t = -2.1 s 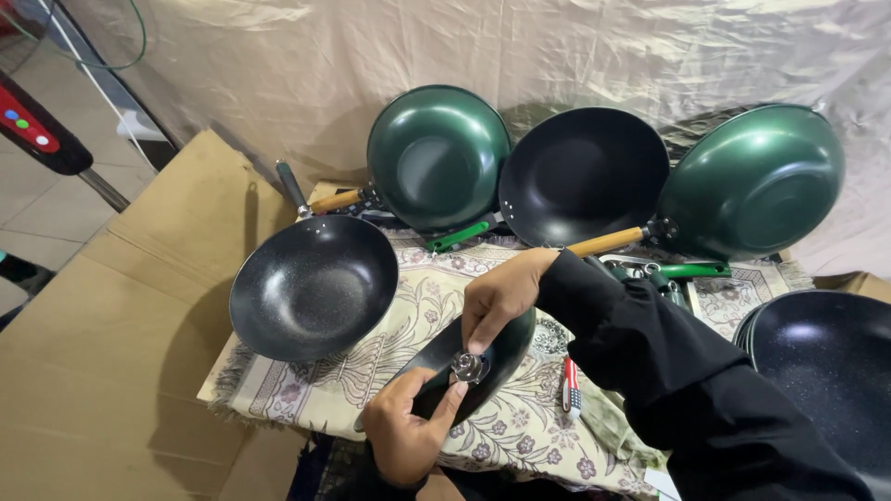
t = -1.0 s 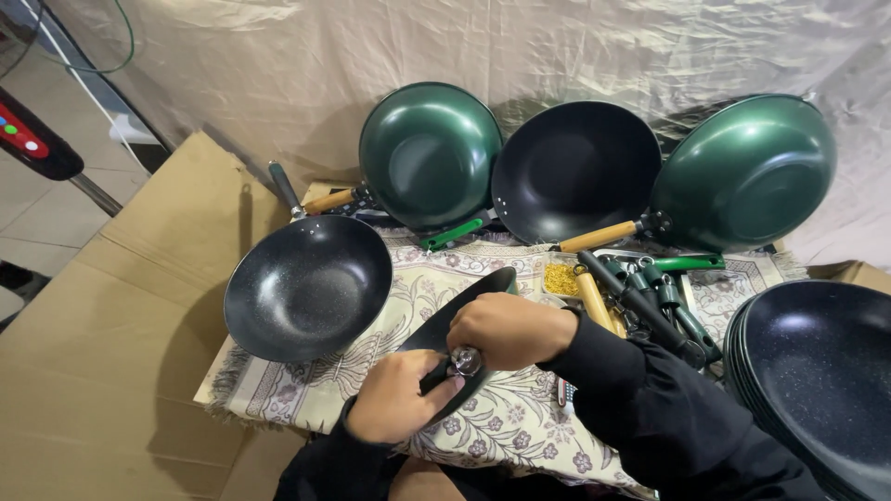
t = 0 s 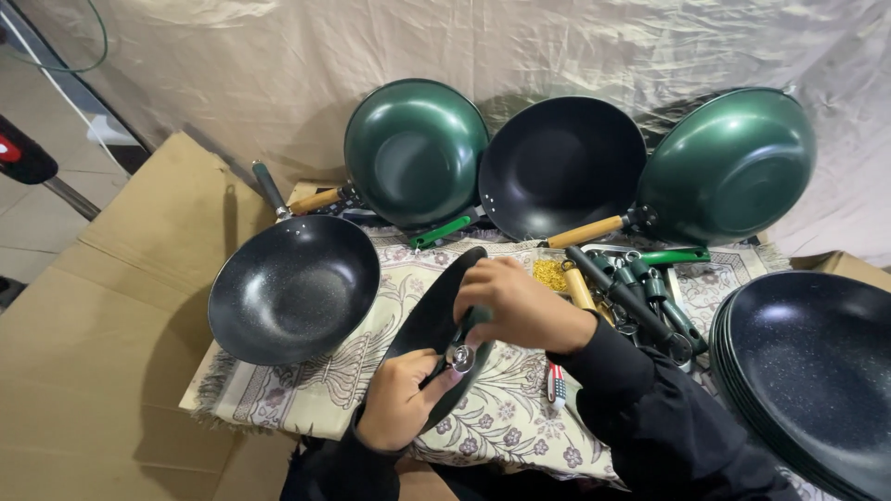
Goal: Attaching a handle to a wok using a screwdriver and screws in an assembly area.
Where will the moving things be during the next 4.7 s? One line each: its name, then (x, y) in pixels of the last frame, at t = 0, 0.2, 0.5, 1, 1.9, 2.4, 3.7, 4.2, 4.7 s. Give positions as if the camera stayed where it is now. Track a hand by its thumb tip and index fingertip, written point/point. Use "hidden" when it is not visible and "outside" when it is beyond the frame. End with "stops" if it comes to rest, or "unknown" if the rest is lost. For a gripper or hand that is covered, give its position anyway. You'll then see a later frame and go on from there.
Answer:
shiny metal handle bracket: (461, 359) (450, 361) (430, 360) (424, 360) (433, 360) (436, 361) (444, 365) stops
left hand: (460, 369)/(433, 390) (448, 372)/(425, 400) (431, 371)/(413, 400) (426, 369)/(412, 400) (435, 368)/(408, 401) (438, 369)/(421, 400) (444, 372)/(426, 403) stops
right hand: (468, 348)/(460, 324) (489, 286)/(493, 264) (528, 317)/(522, 319) (527, 322)/(532, 326) (502, 307)/(509, 310) (449, 372)/(455, 365) (457, 374)/(458, 365) stops

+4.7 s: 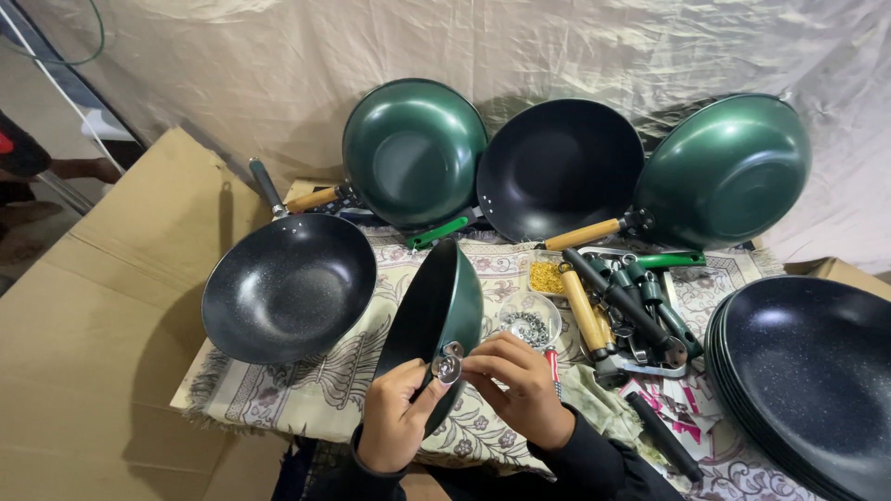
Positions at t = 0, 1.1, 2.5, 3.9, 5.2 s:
left hand: (446, 374)/(425, 405) (441, 373)/(422, 404) (445, 377)/(429, 407) (453, 377)/(446, 401) (453, 376)/(440, 398)

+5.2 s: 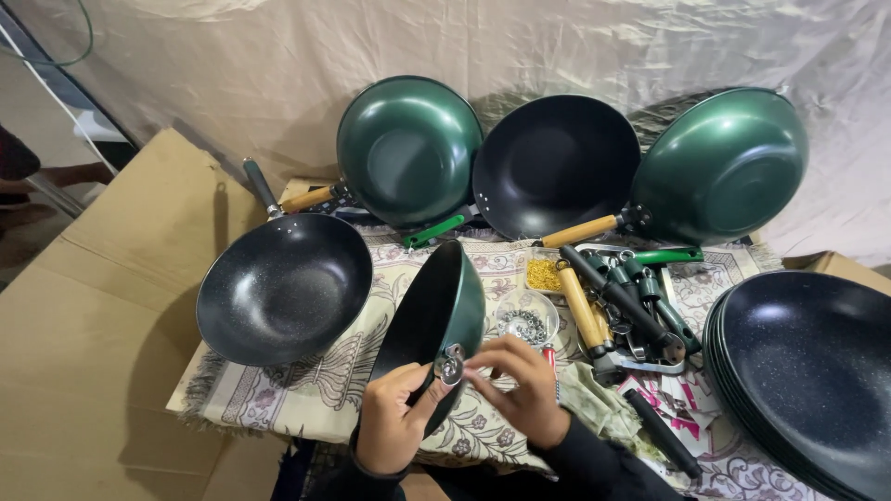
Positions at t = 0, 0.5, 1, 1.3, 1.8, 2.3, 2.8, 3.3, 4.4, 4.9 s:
green wok without handle: (433, 327) (428, 329) (424, 329) (423, 333) (423, 344) (416, 357) (413, 357) (417, 355) (426, 344) (427, 344)
shiny metal handle bracket: (450, 367) (445, 373) (437, 378) (437, 384) (448, 391) (451, 400) (447, 399) (448, 393) stops
left hand: (449, 377)/(436, 400) (439, 381)/(431, 399) (432, 382)/(424, 399) (431, 389)/(431, 396) (439, 399)/(435, 400) (443, 406)/(441, 404) (439, 404)/(434, 409) (439, 402)/(442, 377) (441, 397)/(449, 371) (439, 398)/(451, 374)
right hand: (462, 374)/(468, 365) (518, 313)/(517, 317) (527, 321)/(527, 325) (527, 318)/(528, 323) (497, 268)/(501, 264) (458, 353)/(453, 360) (452, 366)/(449, 374) (440, 364)/(458, 363) (537, 317)/(537, 325) (536, 311)/(535, 321)

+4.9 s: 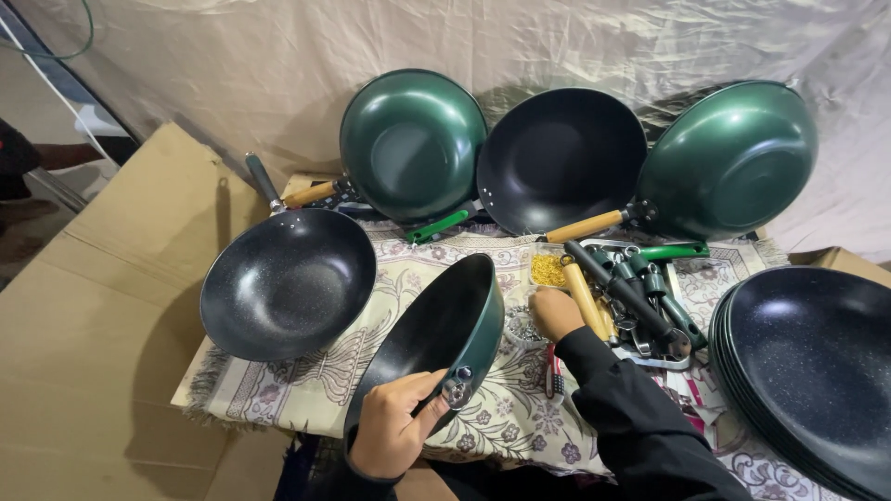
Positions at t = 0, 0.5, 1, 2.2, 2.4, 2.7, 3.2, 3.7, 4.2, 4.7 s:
right hand: (541, 307)/(540, 317) (536, 309)/(536, 317) (535, 311)/(535, 318) (472, 376)/(486, 379) (470, 376)/(480, 374) (471, 380)/(481, 382) (474, 373)/(473, 359) (474, 371)/(473, 353) (474, 373)/(486, 337) (480, 375)/(482, 345)

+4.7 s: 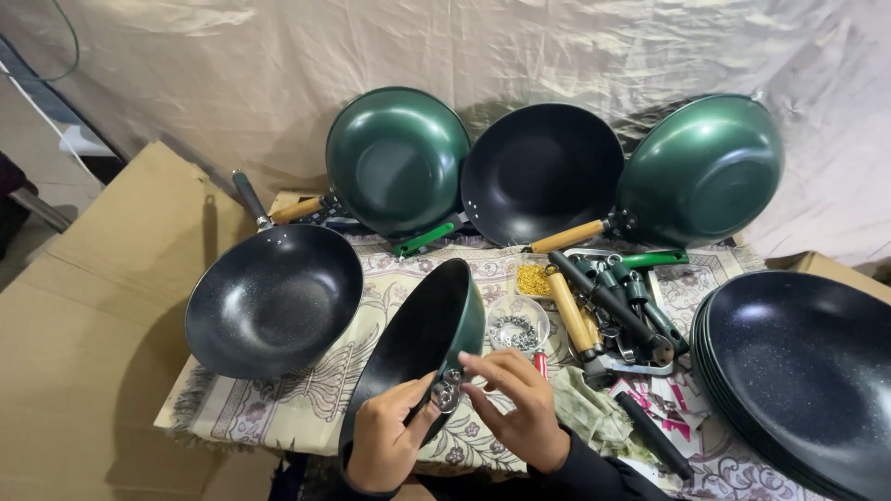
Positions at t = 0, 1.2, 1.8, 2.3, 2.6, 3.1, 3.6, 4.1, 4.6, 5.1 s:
green wok without handle: (420, 344) (419, 345) (419, 347) (416, 351) (417, 352) (417, 354) (412, 350) (408, 352) (408, 351) (401, 351)
shiny metal handle bracket: (447, 394) (450, 391) (457, 395) (452, 398) (452, 401) (456, 379) (454, 366) (448, 373) stops
left hand: (440, 400)/(447, 370) (445, 400)/(448, 372) (455, 401)/(453, 397) (452, 416)/(440, 406) (433, 418)/(442, 406) (429, 392)/(429, 388) (428, 381)/(425, 373) (422, 386)/(419, 378) stops
right hand: (461, 386)/(462, 356) (468, 378)/(459, 370) (464, 381)/(473, 385) (465, 383)/(458, 373) (464, 384)/(466, 375) (475, 374)/(469, 364) (468, 361)/(468, 361) (468, 359)/(457, 354) (462, 372)/(470, 377) (467, 370)/(456, 364)

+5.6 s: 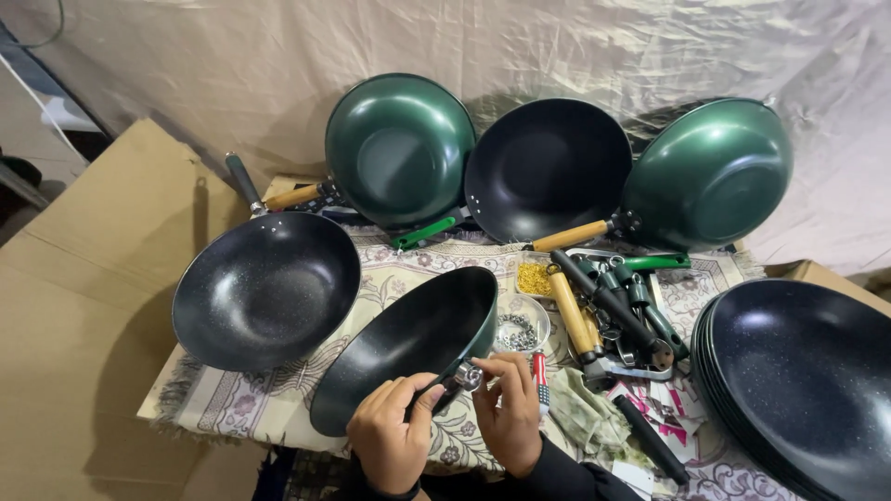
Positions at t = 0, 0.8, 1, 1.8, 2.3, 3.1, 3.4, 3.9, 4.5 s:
shiny metal handle bracket: (468, 376) (467, 374) (461, 371) (449, 365) (448, 365) (445, 367) (447, 365) (466, 357) (448, 340)
left hand: (437, 382)/(434, 380) (436, 380)/(432, 380) (429, 379)/(427, 377) (420, 374)/(418, 372) (419, 376)/(417, 372) (419, 378)/(414, 373) (420, 377)/(415, 372) (441, 386)/(418, 382) (409, 373)/(392, 386)
right hand: (487, 375)/(475, 363) (473, 371)/(479, 371) (478, 365)/(472, 358) (462, 364)/(461, 352) (462, 364)/(459, 356) (463, 361)/(455, 351) (463, 368)/(475, 319) (442, 362)/(455, 341) (520, 296)/(523, 292)

